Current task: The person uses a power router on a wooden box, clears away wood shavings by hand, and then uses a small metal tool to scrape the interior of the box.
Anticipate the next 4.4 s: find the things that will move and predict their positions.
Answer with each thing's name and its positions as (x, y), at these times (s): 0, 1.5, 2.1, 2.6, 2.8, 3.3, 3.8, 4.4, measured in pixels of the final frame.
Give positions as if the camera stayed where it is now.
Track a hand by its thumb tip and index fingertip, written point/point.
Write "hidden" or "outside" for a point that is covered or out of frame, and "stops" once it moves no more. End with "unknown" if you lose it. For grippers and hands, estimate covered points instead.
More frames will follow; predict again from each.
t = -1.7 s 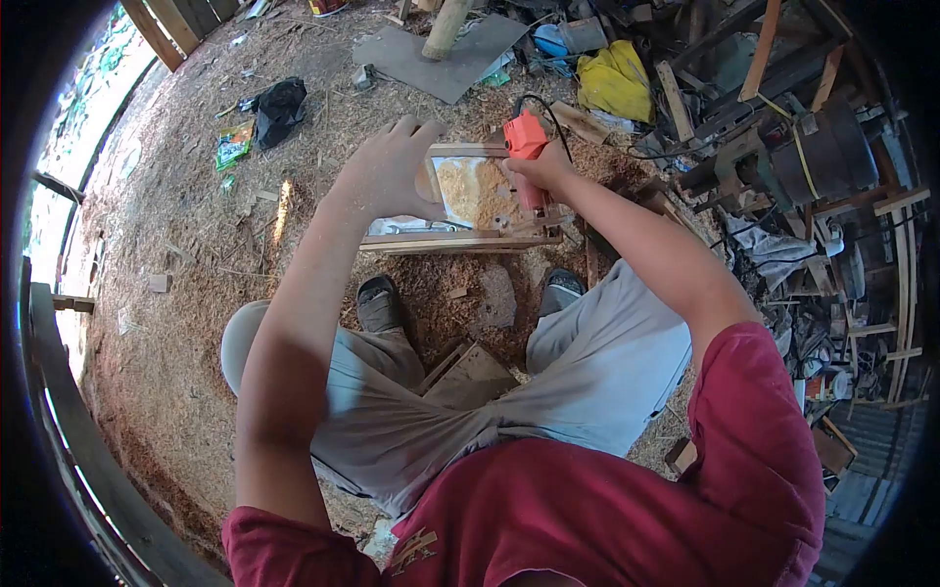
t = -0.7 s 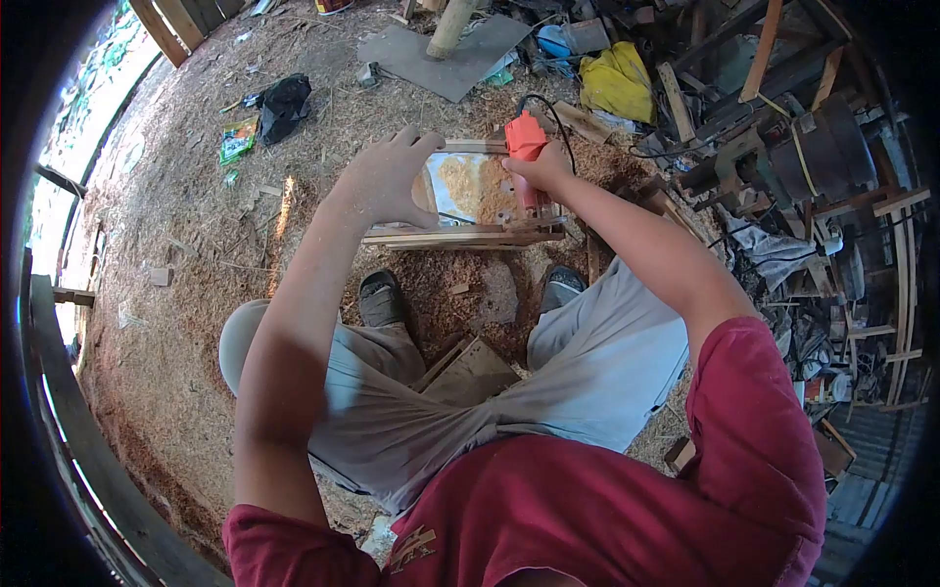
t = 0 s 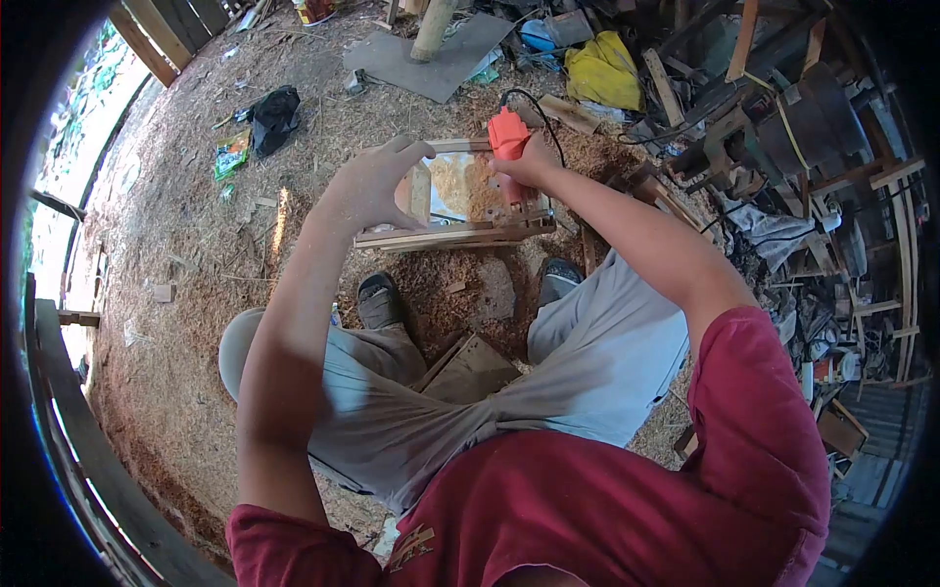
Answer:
small square wooden box: (414, 192) (396, 193) (376, 199) (376, 213) (374, 210) (369, 202) (394, 197) (419, 194)
small metal wrench: hidden (413, 227) (413, 227) (413, 227) (413, 227) (404, 217) (436, 159) (435, 201)
left hand: (418, 227)/(428, 154) (391, 229)/(395, 164) (371, 231)/(372, 170) (374, 243)/(376, 183) unknown
right hand: (493, 165)/(532, 138) (445, 218)/(427, 212) (441, 209)/(427, 199) (436, 209)/(427, 198) (434, 217)/(424, 208) (433, 211)/(428, 205) (459, 169)/(460, 177) (453, 220)/(456, 221)

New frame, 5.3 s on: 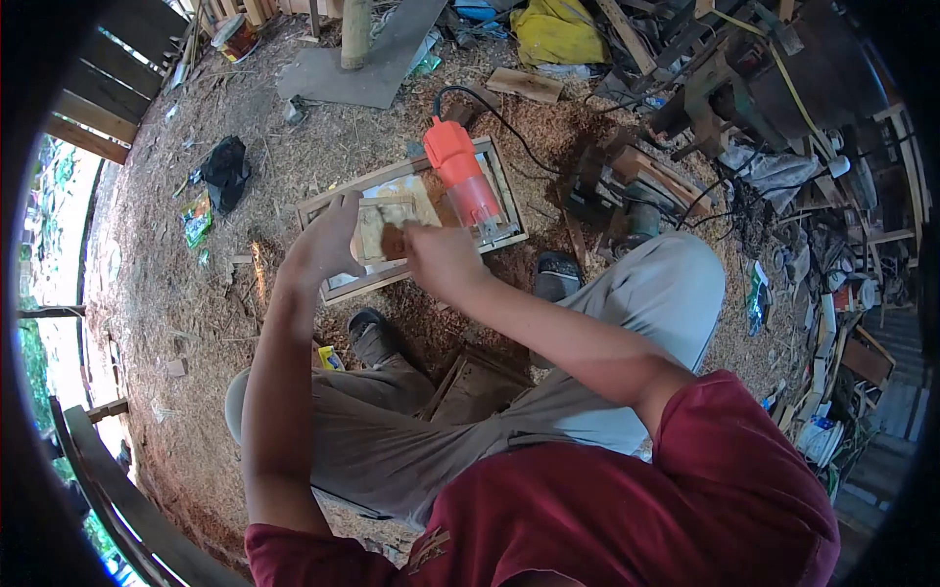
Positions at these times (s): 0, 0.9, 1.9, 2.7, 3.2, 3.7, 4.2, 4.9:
small square wooden box: (386, 229) (382, 244) (379, 248) (379, 252) (377, 251) (383, 252) stops
small metal wrench: (399, 229) (390, 243) (377, 259) (390, 242) (382, 261) (398, 260) (404, 251) (411, 270)
left hand: (360, 273)/(361, 200) (362, 287)/(349, 211) (359, 290)/(344, 219) (358, 298)/(343, 221) (360, 294)/(345, 217) (359, 297)/(349, 217) (361, 293)/(354, 224) (365, 291)/(361, 221)
right hand: (411, 250)/(411, 243) (418, 263)/(406, 246) (393, 270)/(386, 254) (414, 253)/(423, 254) (407, 271)/(414, 269) (428, 265)/(437, 268) (432, 252)/(438, 251) (444, 274)/(448, 271)

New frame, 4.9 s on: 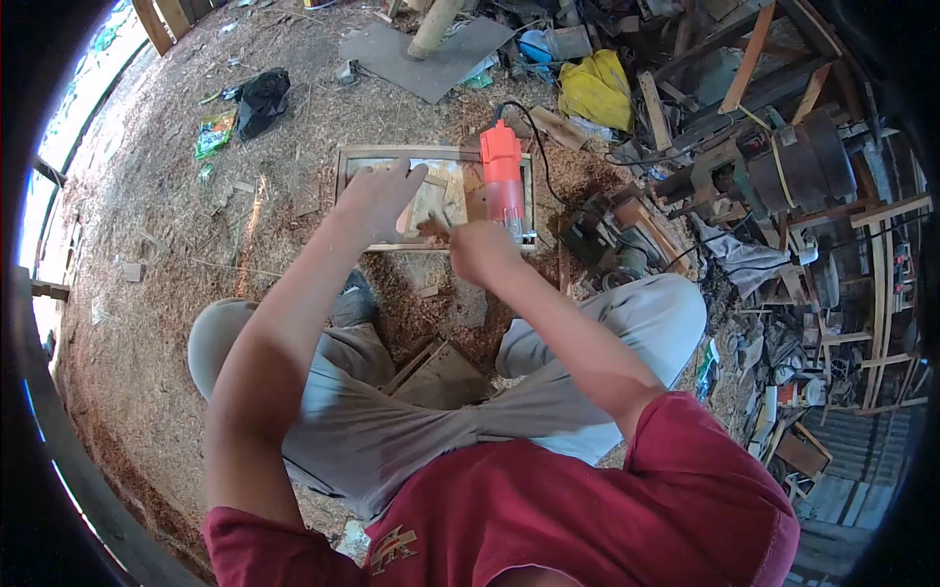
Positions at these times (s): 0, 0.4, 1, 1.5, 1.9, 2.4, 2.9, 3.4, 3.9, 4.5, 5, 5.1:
small square wooden box: (426, 205) (425, 206) (411, 186) (422, 202) (440, 181) (434, 180) (435, 174) (432, 159) (438, 162) (457, 172) (432, 145) (439, 147)
small metal wrench: (445, 226) (450, 226) (481, 194) (500, 181) (465, 179) (453, 180) (453, 186) (478, 151) (467, 156) (487, 152) (484, 164) (486, 164)
left hand: (392, 233)/(417, 168) (402, 239)/(413, 165) (420, 215)/(405, 138) (414, 230)/(406, 162) (432, 212)/(420, 149) (425, 210)/(415, 146) (432, 205)/(413, 139) (402, 138)/(441, 150) (405, 124)/(453, 143) (435, 134)/(466, 155) (420, 131)/(436, 136) (425, 141)/(438, 141)
right hand: (465, 244)/(466, 245) (464, 242)/(470, 244) (492, 207)/(497, 212) (506, 190)/(510, 195) (477, 206)/(484, 208) (467, 210)/(475, 211) (468, 207)/(477, 210) (500, 182)/(498, 163) (501, 196)/(492, 163) (510, 193)/(509, 167) (505, 197)/(507, 189) (505, 197)/(506, 190)

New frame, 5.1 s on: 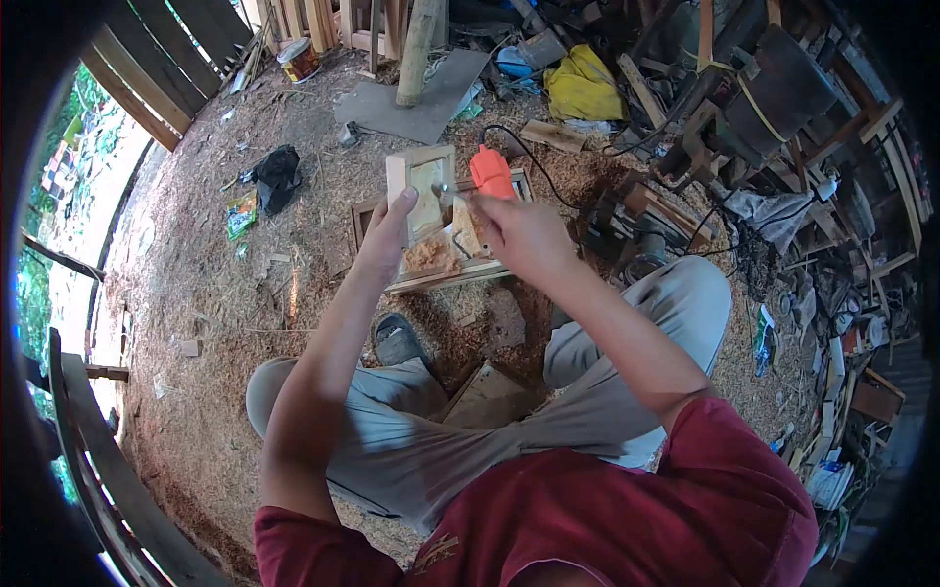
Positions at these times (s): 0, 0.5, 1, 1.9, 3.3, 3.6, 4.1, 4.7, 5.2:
small square wooden box: (423, 191) (427, 193) (427, 187) (417, 193) (456, 218) (454, 212) (446, 202) (432, 188) (417, 184)
small metal wrench: (461, 195) (443, 225) (461, 212) (442, 224) (482, 176) (466, 201) (472, 192) (473, 183) (449, 221)
left hand: (406, 189)/(423, 185) (381, 180)/(418, 176) (383, 172)/(422, 165) (365, 178)/(417, 168) (418, 185)/(450, 190) (414, 182)/(442, 188) (405, 179)/(429, 182) (397, 177)/(406, 173) (387, 176)/(394, 164)
right hand: (485, 220)/(486, 214) (466, 242)/(463, 235) (480, 234)/(472, 221) (468, 244)/(456, 228) (505, 204)/(507, 191) (493, 218)/(491, 206) (496, 214)/(492, 200) (492, 212)/(490, 197) (479, 244)/(478, 233)

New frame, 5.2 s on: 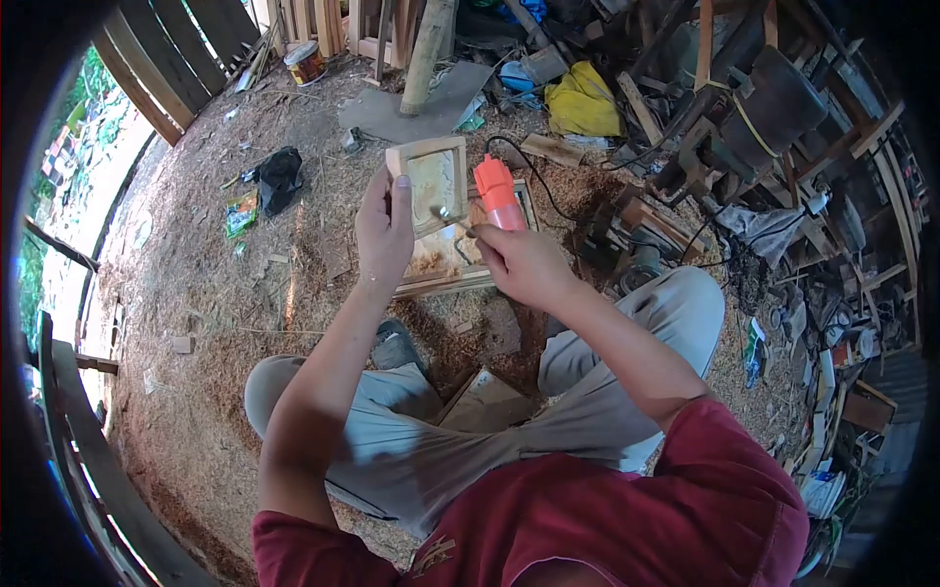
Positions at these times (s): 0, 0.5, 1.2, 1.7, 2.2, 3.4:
small square wooden box: (430, 186) (435, 182) (437, 186) (431, 182) (397, 229) (354, 201)
small metal wrench: (458, 223) (476, 205) (456, 233) (465, 221) (468, 240) (430, 239)
left hand: (402, 177)/(408, 166) (411, 184)/(403, 159) (408, 187)/(402, 162) (404, 183)/(399, 168) (407, 239)/(394, 218) (331, 196)/(331, 198)
right hand: (487, 246)/(486, 236) (494, 232)/(494, 224) (482, 248)/(481, 247) (487, 241)/(487, 237) (482, 247)/(489, 250) (444, 254)/(435, 259)

